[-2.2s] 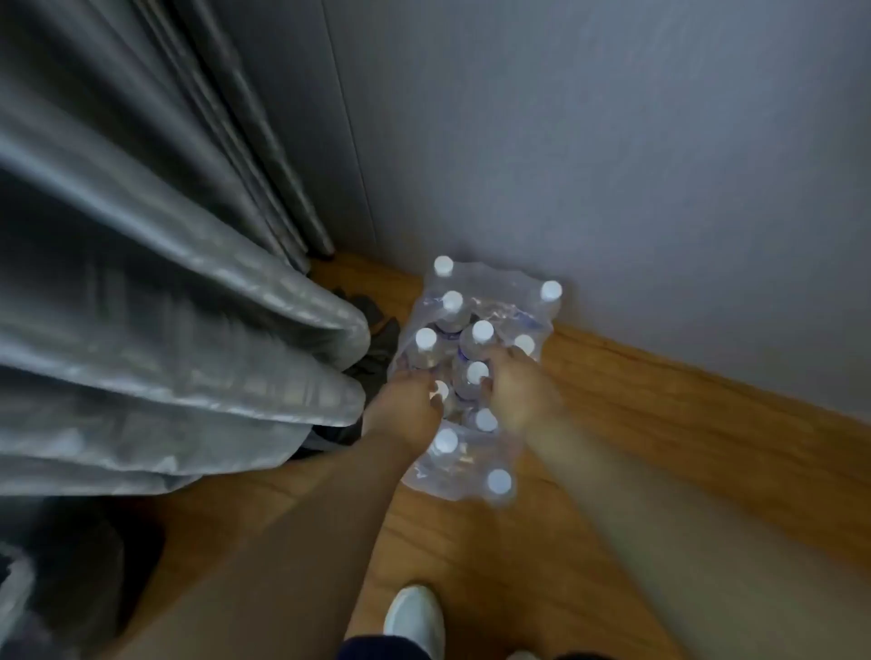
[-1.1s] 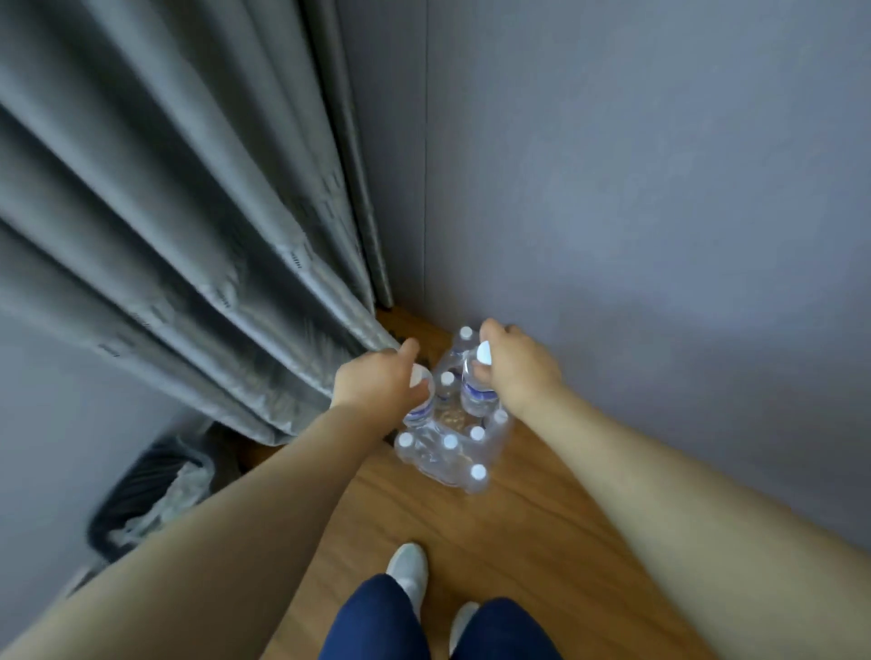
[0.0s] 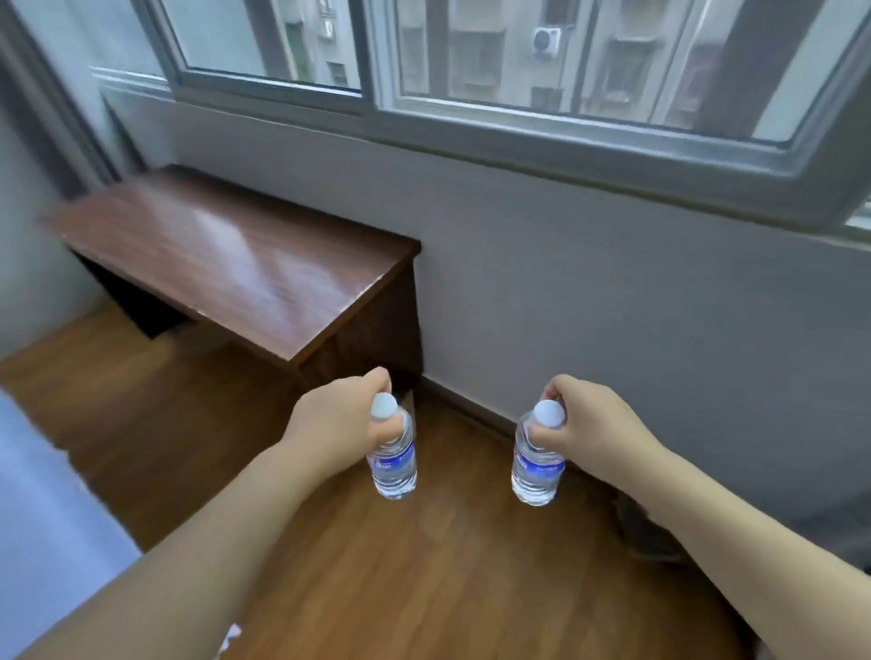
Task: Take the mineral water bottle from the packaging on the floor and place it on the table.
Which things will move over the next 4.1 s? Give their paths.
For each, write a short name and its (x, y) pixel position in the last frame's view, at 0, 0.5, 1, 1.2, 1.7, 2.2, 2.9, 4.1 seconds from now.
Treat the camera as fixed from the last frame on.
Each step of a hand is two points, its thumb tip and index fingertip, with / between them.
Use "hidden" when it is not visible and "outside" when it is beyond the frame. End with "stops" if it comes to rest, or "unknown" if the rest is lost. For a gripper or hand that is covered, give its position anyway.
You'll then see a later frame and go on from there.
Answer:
water bottle with blue label: (391, 452) (91, 338) (121, 205) (152, 192) (196, 196) (195, 193) hidden hidden
water bottle with blue label: (539, 457) (241, 324) (222, 237) (229, 223) (247, 221) stops
left hand: (399, 413)/(382, 402) (107, 296)/(93, 292) (132, 180)/(122, 177) (161, 170)/(156, 168) (202, 175)/(200, 173) (197, 177)/(191, 166) (398, 402)/(398, 407) outside
right hand: (530, 423)/(547, 411) (210, 277)/(231, 271) (194, 197)/(208, 194) (204, 185)/(217, 182) (228, 184)/(241, 181) (242, 194)/(260, 189) (433, 500)/(427, 502) outside

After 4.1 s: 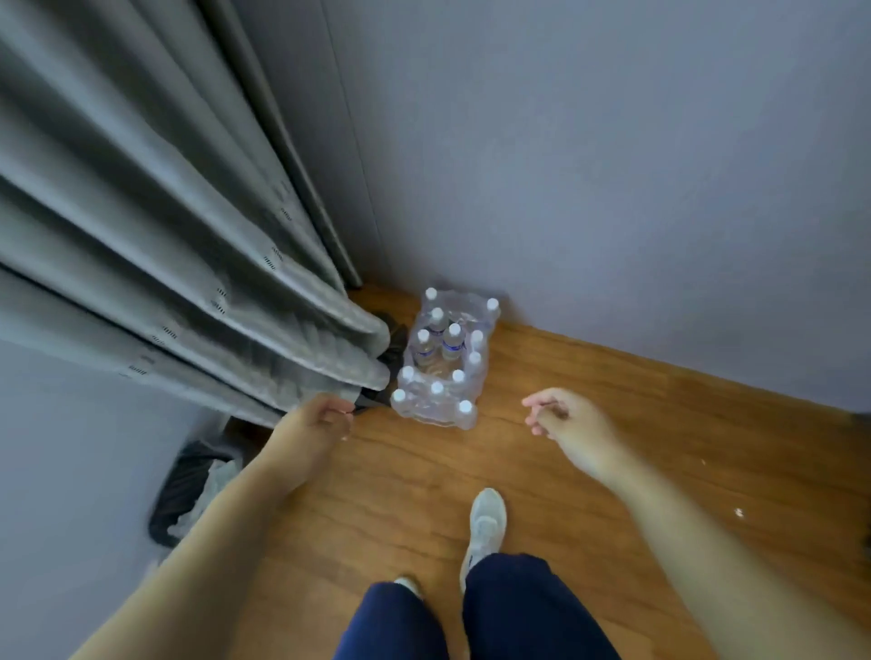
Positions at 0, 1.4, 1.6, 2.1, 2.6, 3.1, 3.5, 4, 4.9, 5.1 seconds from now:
water bottle with blue label: (426, 350) (430, 351) (423, 338) (307, 343) outside hidden hidden hidden hidden hidden
water bottle with blue label: (453, 343) (448, 344) (447, 336) (378, 301) outside hidden hidden hidden hidden hidden
left hand: (351, 420)/(356, 413) (433, 340)/(427, 325) (426, 326)/(415, 314) (306, 318)/(278, 306) outside unknown
right hand: (540, 410)/(520, 408) (461, 339)/(456, 320) (458, 329)/(454, 314) (369, 286)/(381, 264) outside unknown

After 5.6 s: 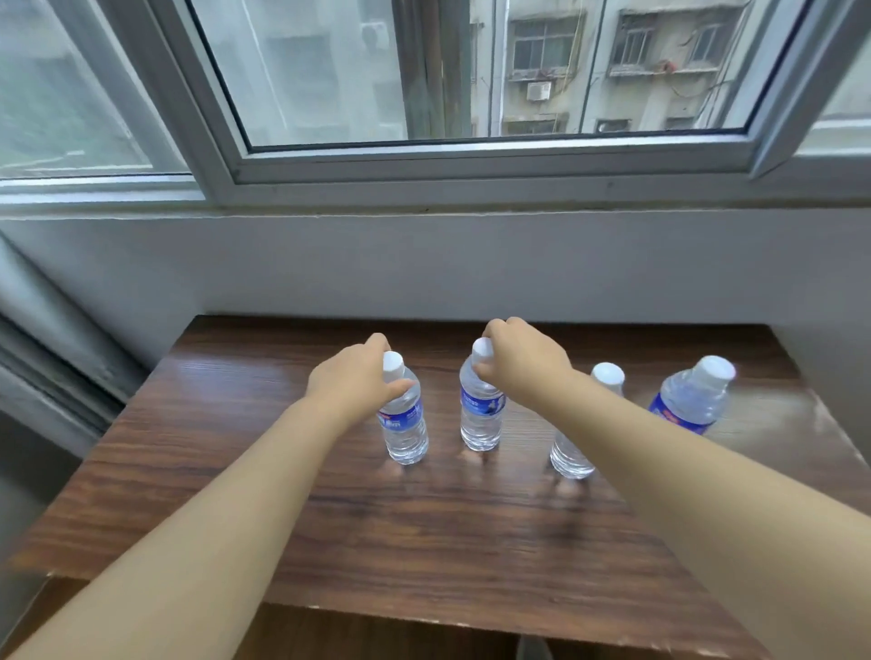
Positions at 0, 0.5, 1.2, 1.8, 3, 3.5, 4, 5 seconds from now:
left hand: (407, 375)/(383, 359) (532, 491)/(523, 485) outside outside outside outside outside outside
right hand: (487, 352)/(493, 341) (589, 471)/(585, 470) outside outside outside outside outside outside

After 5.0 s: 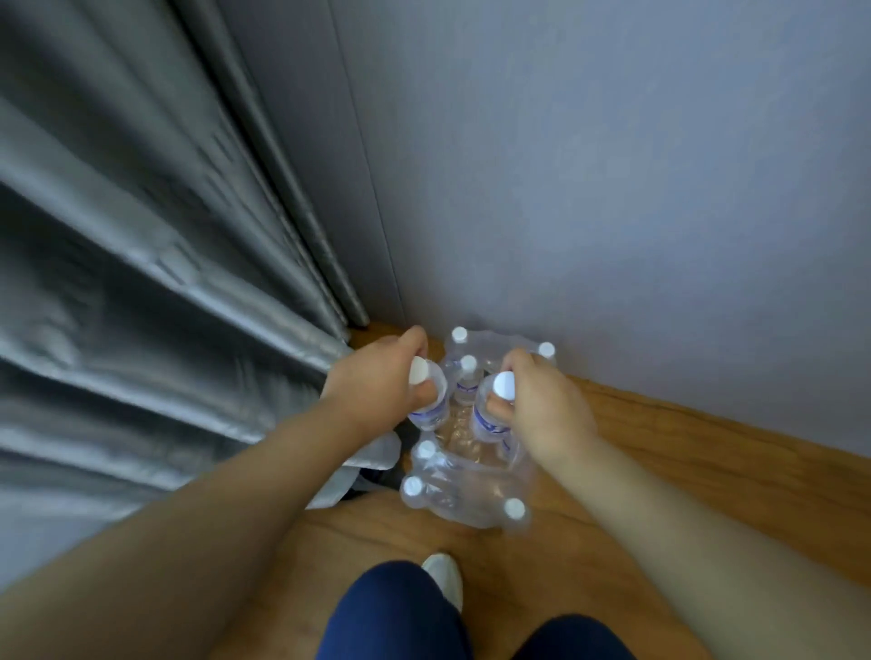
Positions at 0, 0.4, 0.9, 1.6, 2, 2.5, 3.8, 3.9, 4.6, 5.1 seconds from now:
water bottle with blue label: (494, 408) (514, 423) hidden hidden hidden hidden hidden hidden hidden hidden
right hand: (489, 385)/(504, 369) (446, 332)/(498, 261) unknown

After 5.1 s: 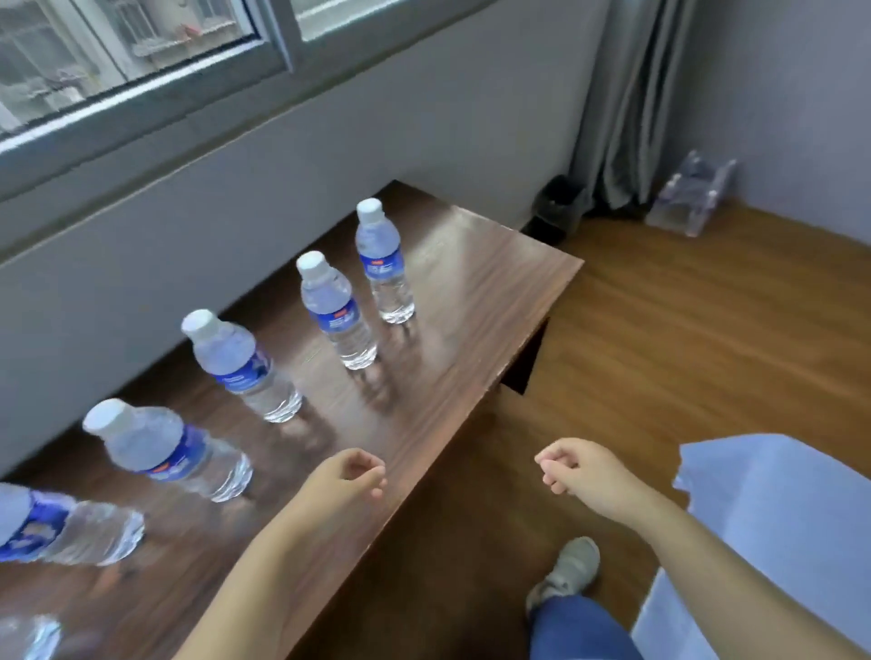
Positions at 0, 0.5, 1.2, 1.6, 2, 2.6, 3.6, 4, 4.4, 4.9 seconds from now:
water bottle with blue label: hidden hidden (690, 173) (690, 173) (690, 173) (690, 173) (714, 157) (757, 125) (772, 122) (793, 118)
water bottle with blue label: hidden hidden (717, 178) (717, 178) (717, 178) (717, 178) (715, 176) (715, 175) (713, 181) (703, 152)
left hand: (380, 475)/(383, 476) (624, 250)/(623, 253) (727, 99)/(723, 104) (745, 65)/(745, 66) (735, 63)/(734, 61) (691, 146)/(693, 144) (696, 163)/(699, 161) (721, 163)/(721, 162) (715, 170)/(713, 172) (715, 138)/(709, 136)
right hand: (545, 462)/(536, 468) (833, 325)/(822, 320) (867, 135)/(858, 133) (852, 84)/(848, 79) (809, 69)/(805, 66) (702, 155)/(700, 153) (717, 146)/(721, 146) (763, 110)/(769, 115) unknown

